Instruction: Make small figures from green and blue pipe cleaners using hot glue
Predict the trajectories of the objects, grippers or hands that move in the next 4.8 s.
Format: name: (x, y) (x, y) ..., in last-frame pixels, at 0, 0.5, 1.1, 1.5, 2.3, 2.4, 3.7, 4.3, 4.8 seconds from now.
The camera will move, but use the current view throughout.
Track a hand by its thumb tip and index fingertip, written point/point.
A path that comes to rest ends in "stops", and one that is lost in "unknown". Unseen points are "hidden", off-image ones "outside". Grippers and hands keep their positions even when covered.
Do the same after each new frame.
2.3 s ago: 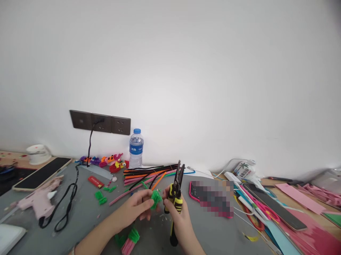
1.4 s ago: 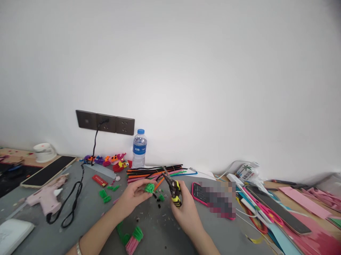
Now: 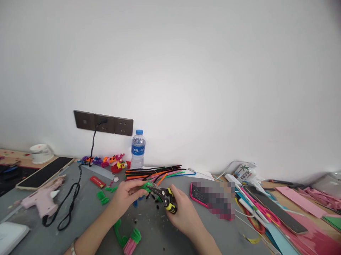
folded green pipe cleaner figure: (148, 187) (146, 187) (147, 184) (144, 180) (145, 185) stops
yellow and black pliers: (166, 197) (164, 197) (170, 189) (167, 191) (166, 192) (166, 193) (166, 198) stops
left hand: (146, 189)/(149, 184) (146, 189)/(149, 185) (147, 187)/(146, 183) (145, 182)/(145, 180) (146, 187)/(138, 186) (147, 189)/(139, 187) (146, 190)/(146, 185) stops
right hand: (172, 209)/(168, 200) (170, 209)/(166, 199) (173, 200)/(171, 193) (171, 202)/(169, 193) (170, 203)/(167, 194) (170, 203)/(167, 194) (167, 208)/(166, 198) (171, 207)/(168, 197) (171, 204)/(168, 197)

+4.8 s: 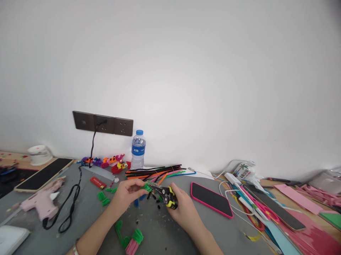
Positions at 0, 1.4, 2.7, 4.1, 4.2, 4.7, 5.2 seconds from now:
yellow and black pliers: (167, 196) (183, 195) (179, 208) (179, 211) stops
left hand: (149, 191)/(145, 188) (147, 186)/(146, 179) (145, 186)/(145, 181) (147, 187)/(147, 182) (148, 189)/(148, 186) (149, 190)/(147, 188) unknown
right hand: (172, 204)/(169, 197) (184, 179)/(172, 188) (180, 212)/(180, 197) (155, 186)/(155, 190) (156, 188)/(156, 192) (156, 185)/(156, 189) (109, 197)/(104, 199)

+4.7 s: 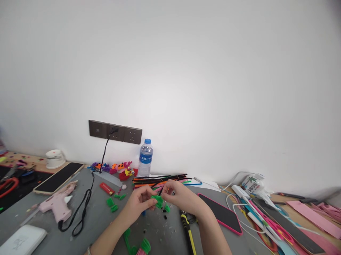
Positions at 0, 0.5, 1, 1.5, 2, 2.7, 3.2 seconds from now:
folded green pipe cleaner figure: (158, 200) (155, 197) (152, 194) (155, 196) (150, 190) (144, 181) (145, 182)
pink hot glue gun: (57, 203) (57, 203) (56, 203) (62, 196) (153, 178) (169, 195) (169, 194)
right hand: (164, 194)/(164, 198) (124, 204)/(120, 205) (54, 223)/(69, 192) (55, 209)/(69, 192) (150, 188)/(142, 189) (168, 197)/(158, 198) (166, 198)/(159, 200)

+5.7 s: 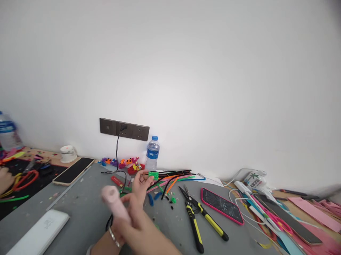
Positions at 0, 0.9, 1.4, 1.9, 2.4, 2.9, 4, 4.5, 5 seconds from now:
folded green pipe cleaner figure: (153, 176) (154, 175) (153, 175) (158, 179) stops
pink hot glue gun: (116, 204) (79, 190) stops
left hand: (153, 176)/(149, 173) (151, 173)/(150, 172) (151, 172)/(149, 172) (157, 175)/(154, 175) (158, 176)/(156, 177) stops
right hand: (106, 223)/(111, 208) (73, 229)/(78, 205) (175, 174)/(178, 181) (167, 181)/(166, 183) stops

